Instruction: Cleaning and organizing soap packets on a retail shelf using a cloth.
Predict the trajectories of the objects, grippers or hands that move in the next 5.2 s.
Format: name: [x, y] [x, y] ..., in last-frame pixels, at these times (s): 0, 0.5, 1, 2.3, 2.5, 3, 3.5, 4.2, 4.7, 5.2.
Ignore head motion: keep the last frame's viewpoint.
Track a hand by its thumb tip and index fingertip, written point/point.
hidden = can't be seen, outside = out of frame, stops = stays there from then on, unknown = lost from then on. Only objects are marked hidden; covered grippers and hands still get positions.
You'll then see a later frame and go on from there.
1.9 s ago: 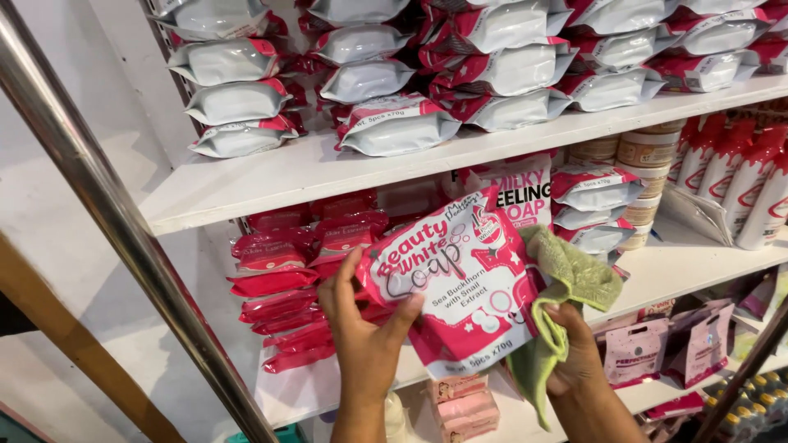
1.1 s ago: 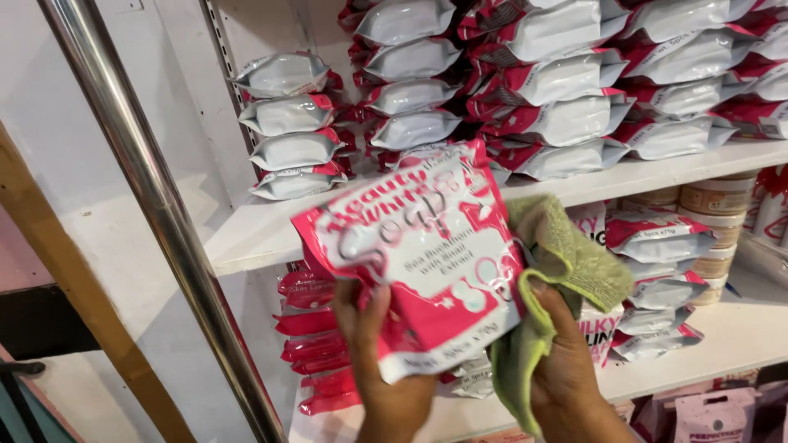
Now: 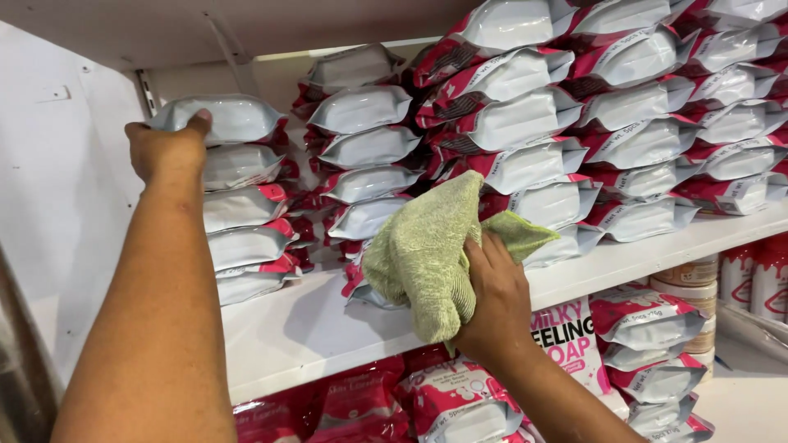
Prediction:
green cleaning cloth: [431, 252] [430, 253] [431, 252] [452, 229] [453, 245] [516, 318] outside outside outside outside
pink and white Beauty White soap packet: [363, 283] [363, 283] [363, 283] [397, 281] [401, 298] [397, 390] [440, 420] outside outside outside
left hand: [206, 113]/[157, 125] [188, 122]/[145, 135] [285, 148]/[231, 93] [374, 228]/[339, 242] [385, 242]/[362, 267] [419, 383]/[391, 329] outside outside outside outside
right hand: [427, 299]/[458, 234] [422, 295]/[453, 235] [422, 295]/[454, 234] [454, 268]/[470, 212] [455, 283]/[473, 220] [508, 395]/[508, 325] outside outside outside outside

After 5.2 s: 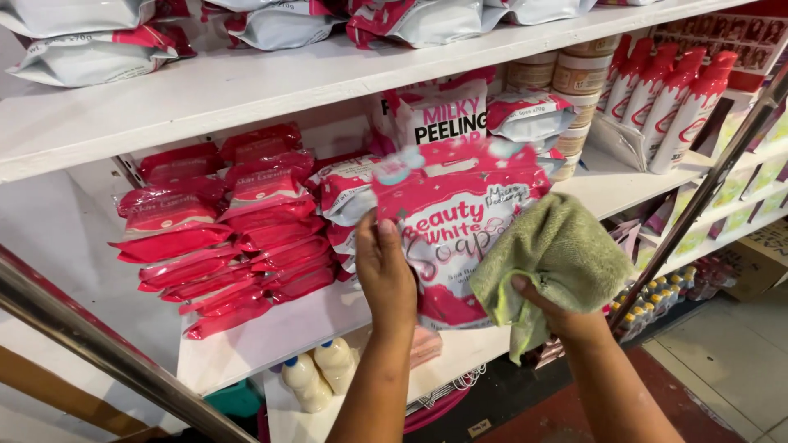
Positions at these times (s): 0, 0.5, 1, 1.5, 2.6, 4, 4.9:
green cleaning cloth: [552, 261] [513, 272] [441, 282] [494, 287] [541, 187] [127, 52] [513, 30]
pink and white Beauty White soap packet: [458, 234] [484, 221] [460, 200] [461, 203] [445, 198] [65, 101] [60, 104]
left hand: [392, 229]/[395, 213] [425, 264]/[464, 241] [422, 269]/[459, 251] [425, 243]/[428, 209] [514, 251]/[413, 205] [40, 135]/[7, 69] [160, 124]/[119, 75]
right hand: [519, 289]/[541, 226] [511, 250]/[524, 229] [442, 292]/[459, 230] [488, 292]/[494, 255] [532, 200]/[507, 198] [151, 88]/[129, 30] [549, 39]/[513, 1]

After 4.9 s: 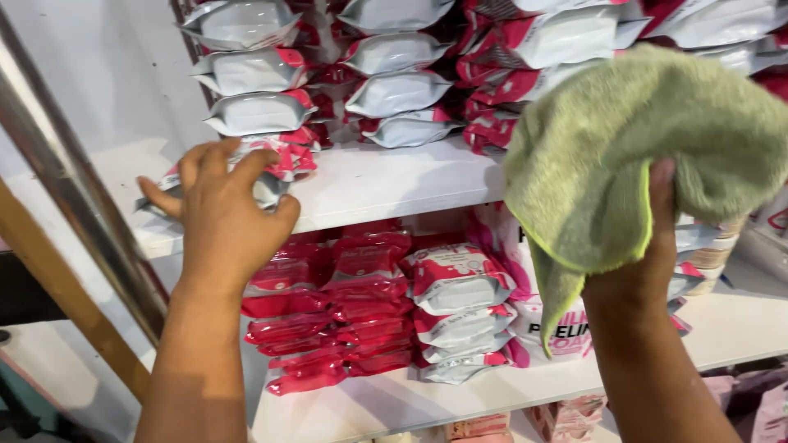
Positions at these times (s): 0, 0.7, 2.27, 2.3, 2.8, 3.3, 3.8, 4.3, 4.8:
green cleaning cloth: [628, 154] [522, 297] [562, 297] [563, 298] [579, 313] [575, 309] [602, 362] [716, 376] [651, 414]
pink and white Beauty White soap packet: [459, 277] [463, 268] [468, 301] [470, 302] [504, 307] [497, 295] [554, 294] [600, 311] [587, 271]
left hand: [295, 203]/[277, 165] [443, 299]/[442, 278] [470, 331]/[458, 301] [471, 329]/[461, 303] [491, 333]/[517, 311] [540, 355]/[538, 341] [537, 325]/[557, 292] [534, 320]/[553, 293] [583, 336]/[556, 296]
right hand: [670, 171]/[630, 125] [527, 299]/[529, 293] [556, 324]/[581, 276] [549, 327]/[574, 277] [553, 340]/[563, 292] [564, 348]/[577, 288] [568, 396]/[620, 339] [703, 396]/[660, 340] [639, 421]/[696, 366]

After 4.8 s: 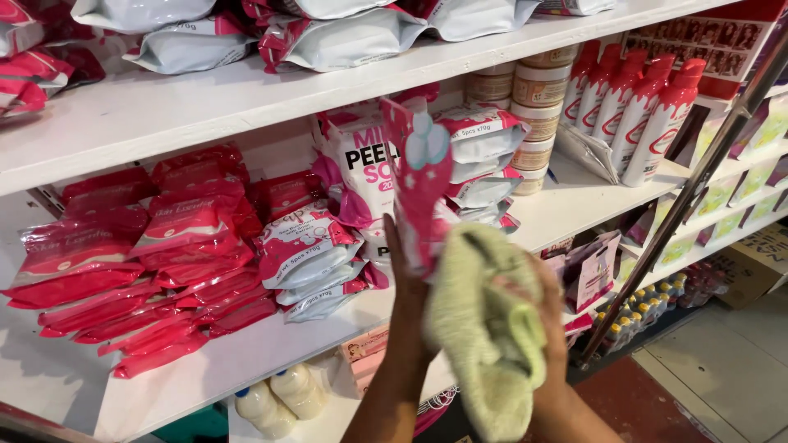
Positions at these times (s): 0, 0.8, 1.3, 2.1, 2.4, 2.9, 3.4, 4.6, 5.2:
green cleaning cloth: [486, 320] [410, 273] [422, 316] [459, 250] [441, 220] [130, 29] outside [12, 117] outside
pink and white Beauty White soap packet: [421, 191] [390, 185] [360, 210] [367, 219] [287, 209] outside outside outside outside
left hand: [423, 260]/[404, 224] [378, 280]/[419, 256] [331, 265]/[328, 231] [363, 307]/[265, 221] [331, 296]/[246, 228] outside outside outside outside
right hand: [478, 330]/[520, 265] [411, 296]/[409, 227] [409, 328]/[418, 268] [450, 236]/[427, 224] [408, 238]/[420, 204] [130, 117]/outside outside [45, 125]/[28, 122] outside

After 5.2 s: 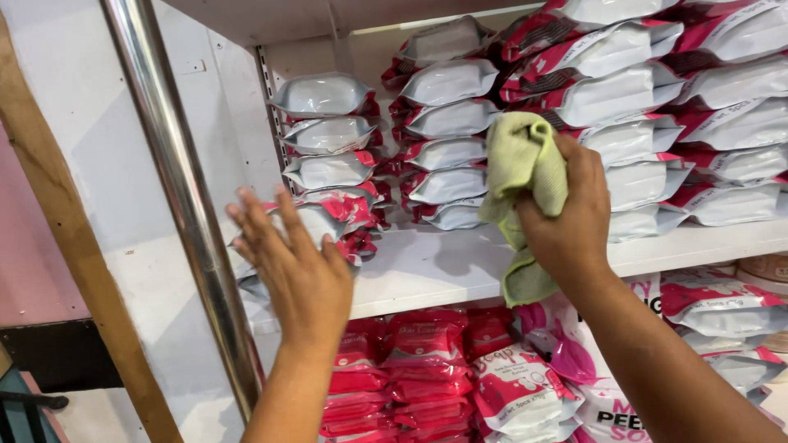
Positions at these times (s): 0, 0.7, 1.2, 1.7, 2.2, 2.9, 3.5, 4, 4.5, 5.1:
green cleaning cloth: [523, 178] [506, 220] [497, 219] [489, 220] [496, 218] [562, 229] [690, 356] outside [590, 428] [548, 402]
pink and white Beauty White soap packet: [443, 42] [443, 42] [443, 42] [442, 59] [439, 43] [464, 66] [606, 236] [588, 415] [513, 372] [486, 348]
pink and white Beauty White soap packet: [449, 81] [449, 81] [449, 81] [445, 94] [443, 84] [473, 136] [566, 307] [496, 306] [518, 421] [494, 384]
left hand: [331, 234]/[282, 187] [412, 128]/[372, 74] [430, 106]/[364, 28] [428, 111]/[395, 38] [419, 84]/[393, 27] [426, 136]/[385, 102] [547, 305]/[525, 293] outside [499, 414]/[459, 383] [498, 390]/[471, 357]
right hand: [521, 199]/[543, 148] [506, 245]/[520, 195] [494, 246]/[509, 199] [497, 243]/[505, 198] [497, 242]/[509, 199] [545, 243]/[591, 199] [632, 334]/[718, 243] [676, 433]/[678, 382] [571, 412]/[576, 353] [546, 376]/[553, 323]

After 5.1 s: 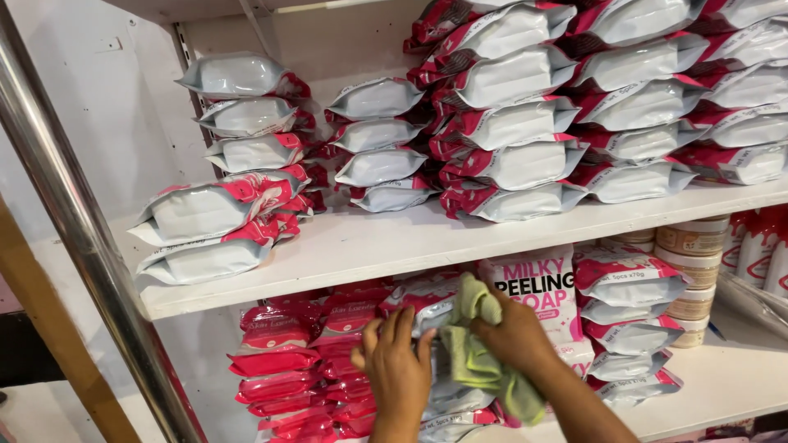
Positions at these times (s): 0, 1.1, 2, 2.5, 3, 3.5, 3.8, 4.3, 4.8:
green cleaning cloth: [478, 345] [400, 248] [398, 227] [426, 207] [487, 305] [648, 424] [706, 436] outside [781, 391]
pink and white Beauty White soap packet: [433, 332] [422, 349] stops
pink and white Beauty White soap packet: [374, 98] [374, 98] [366, 95] [348, 101] [440, 179] [629, 308] [683, 326] [676, 275] [642, 253]
pink and white Beauty White soap packet: [376, 133] [376, 133] [349, 122] [313, 145] [436, 254] [618, 373] [681, 381] outside [720, 344]
left hand: [432, 335]/[408, 307] [336, 142]/[307, 79] [347, 127]/[336, 74] [319, 147]/[304, 84] [378, 248]/[347, 202] [595, 392]/[573, 349] [673, 394]/[655, 338] [649, 316]/[635, 272] [635, 263]/[610, 233]
right hand: [476, 322]/[487, 276] [400, 228]/[401, 176] [399, 206]/[411, 163] [432, 190]/[446, 151] [495, 283]/[502, 228] [690, 365]/[685, 348] [754, 388]/[746, 371] outside outside/[778, 344]

